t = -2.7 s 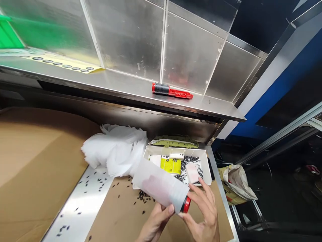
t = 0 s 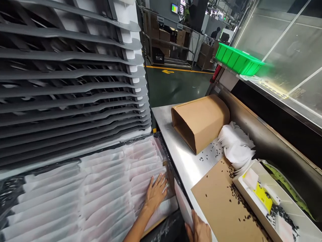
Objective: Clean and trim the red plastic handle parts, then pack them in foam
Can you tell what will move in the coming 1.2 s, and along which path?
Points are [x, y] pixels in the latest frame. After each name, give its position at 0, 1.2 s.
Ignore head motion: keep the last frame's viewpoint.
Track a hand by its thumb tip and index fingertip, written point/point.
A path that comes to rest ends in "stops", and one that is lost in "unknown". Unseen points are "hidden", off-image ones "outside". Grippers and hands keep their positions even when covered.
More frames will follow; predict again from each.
red plastic handle in white foam sleeve: [184, 205] [174, 189]
left hand: [165, 188]/[168, 181] outside
right hand: [189, 225]/[190, 212] [172, 217]/[173, 204]

